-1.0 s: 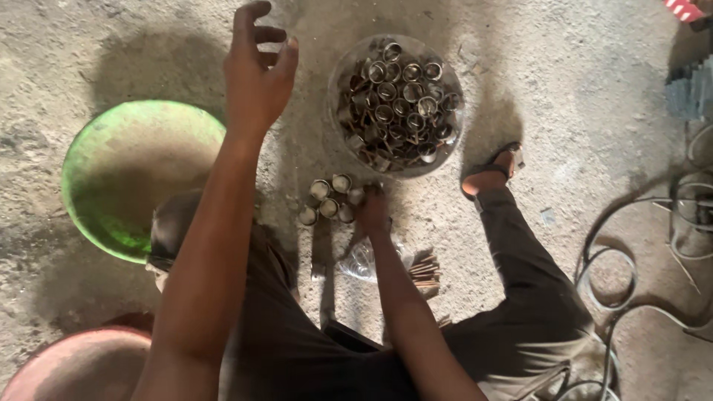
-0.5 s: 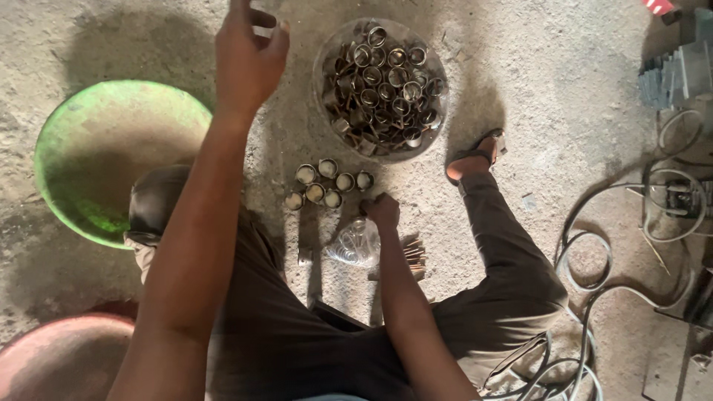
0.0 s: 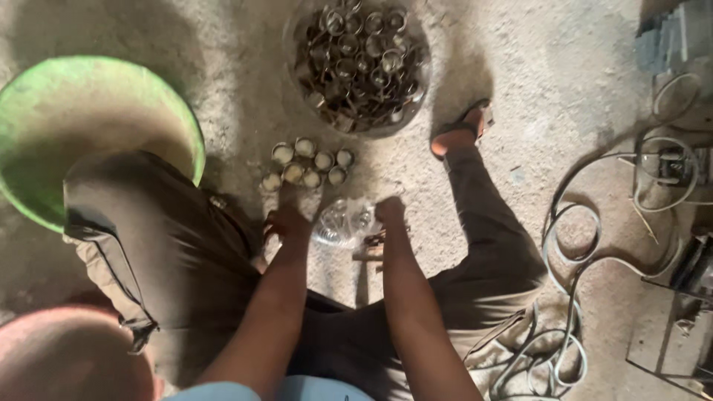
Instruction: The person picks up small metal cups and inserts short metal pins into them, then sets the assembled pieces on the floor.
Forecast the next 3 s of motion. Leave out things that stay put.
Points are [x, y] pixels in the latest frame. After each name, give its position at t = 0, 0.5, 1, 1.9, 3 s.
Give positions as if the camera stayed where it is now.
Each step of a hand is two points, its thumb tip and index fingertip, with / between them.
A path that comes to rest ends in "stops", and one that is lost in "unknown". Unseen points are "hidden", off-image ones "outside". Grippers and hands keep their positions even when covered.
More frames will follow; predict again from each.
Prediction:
clear plastic bag: [344, 223] [343, 221] [339, 223] [361, 213] [361, 213]
left hand: [303, 216]/[293, 213] [306, 190]/[302, 183] [321, 174]/[314, 157] [247, 30]/outside [257, 28]/outside
right hand: [379, 206]/[381, 210] [361, 217]/[366, 216] [345, 232]/[351, 225] [381, 185]/[387, 161] [339, 140]/[351, 123]

